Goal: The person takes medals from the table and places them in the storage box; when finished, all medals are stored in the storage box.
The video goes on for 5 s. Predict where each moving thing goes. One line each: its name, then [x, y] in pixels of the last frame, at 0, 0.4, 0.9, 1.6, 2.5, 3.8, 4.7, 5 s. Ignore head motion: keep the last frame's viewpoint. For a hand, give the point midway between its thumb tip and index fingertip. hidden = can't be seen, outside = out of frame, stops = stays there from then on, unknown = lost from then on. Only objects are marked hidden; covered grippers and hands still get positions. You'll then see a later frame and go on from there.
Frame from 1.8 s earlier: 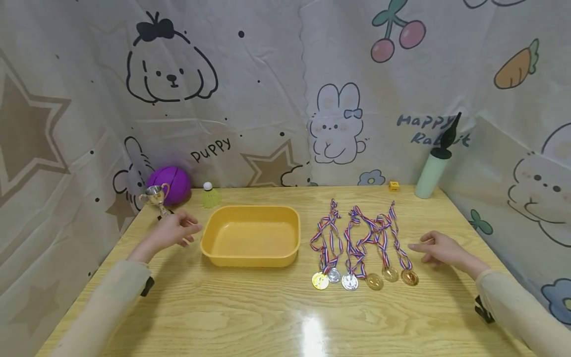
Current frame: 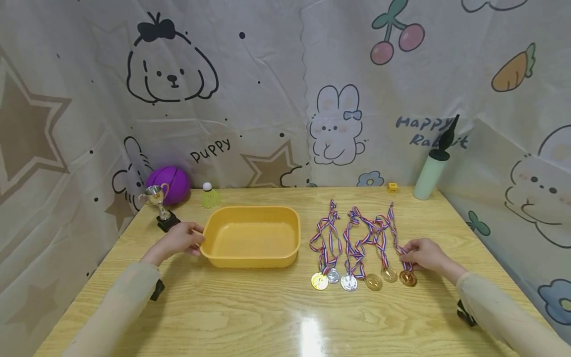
bronze medal with striped ribbon: [408, 278] [409, 275] [406, 260] [399, 226] [319, 218] [276, 249] stops
right hand: [398, 255] [401, 252] [401, 237] [402, 203] [319, 189] [269, 229] stops

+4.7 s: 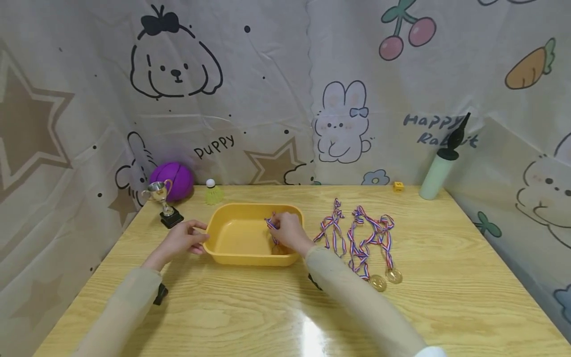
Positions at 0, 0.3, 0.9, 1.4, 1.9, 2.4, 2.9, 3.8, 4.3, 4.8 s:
bronze medal with striped ribbon: [393, 276] [393, 276] [393, 276] [393, 276] [393, 276] [393, 276] [395, 275] [397, 271] [397, 268] [398, 262]
right hand: [270, 227] [271, 227] [272, 222] [316, 215] [382, 232] [385, 248] [383, 253] [386, 249] [387, 243] [388, 235]

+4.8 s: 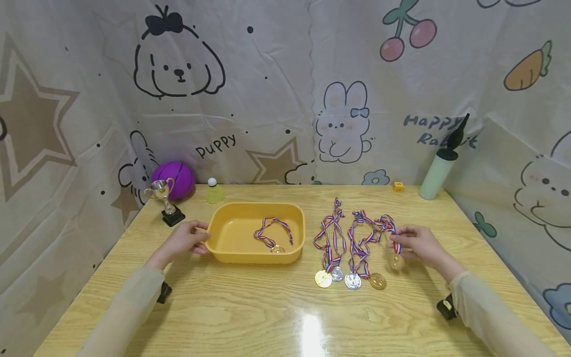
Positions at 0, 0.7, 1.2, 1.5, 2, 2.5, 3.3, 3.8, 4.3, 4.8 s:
bronze medal with striped ribbon: [397, 261] [387, 225] [343, 217] [305, 216] [271, 235] [271, 244] [269, 247] stops
right hand: [387, 234] [378, 198] [334, 190] [298, 189] [267, 210] [265, 222] [265, 227] [275, 215] [335, 207] [374, 231]

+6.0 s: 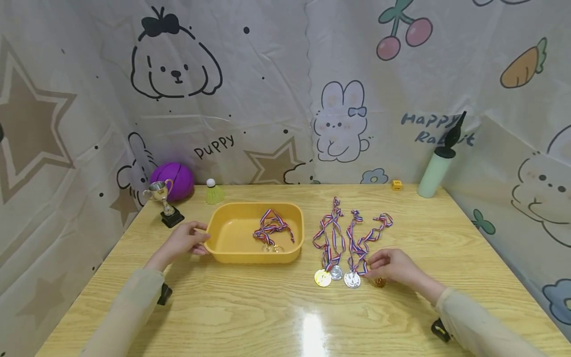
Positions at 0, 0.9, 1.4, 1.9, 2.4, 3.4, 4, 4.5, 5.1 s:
bronze medal with striped ribbon: [378, 281] [376, 282] [377, 278] [375, 262] [391, 236] hidden [388, 201] [347, 191] [281, 206]
silver medal with striped ribbon: [352, 280] [352, 280] [358, 278] [355, 274] [355, 263] hidden [352, 249] stops
right hand: [364, 267] [362, 270] [366, 262] [365, 246] [381, 221] unknown

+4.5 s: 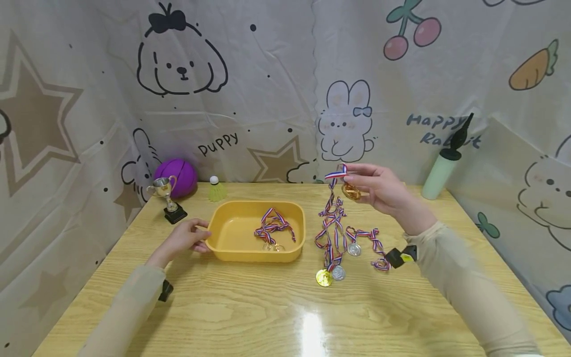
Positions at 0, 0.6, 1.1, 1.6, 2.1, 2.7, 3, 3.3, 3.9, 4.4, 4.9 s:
bronze medal with striped ribbon: [352, 191] [284, 205] [275, 227] [272, 242] [273, 246] [263, 244] stops
right hand: [341, 175] [281, 189] [272, 211] [267, 227] [265, 234] [268, 228] [293, 218] [329, 212] [354, 230] [350, 235] [349, 237]

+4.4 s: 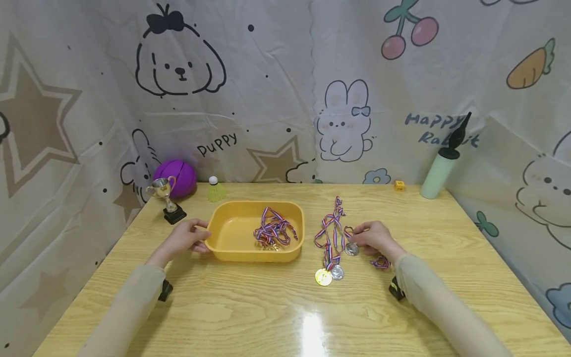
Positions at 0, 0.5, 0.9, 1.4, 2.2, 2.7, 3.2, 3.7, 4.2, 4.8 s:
silver medal with striped ribbon: [352, 249] [354, 249] [356, 250] [362, 250] [370, 220] [349, 197] [307, 177] [260, 189] [241, 222] [247, 241]
right hand: [349, 235] [348, 237] [350, 236] [354, 234] [362, 206] [341, 182] [301, 160] [255, 175] [238, 206] [242, 226]

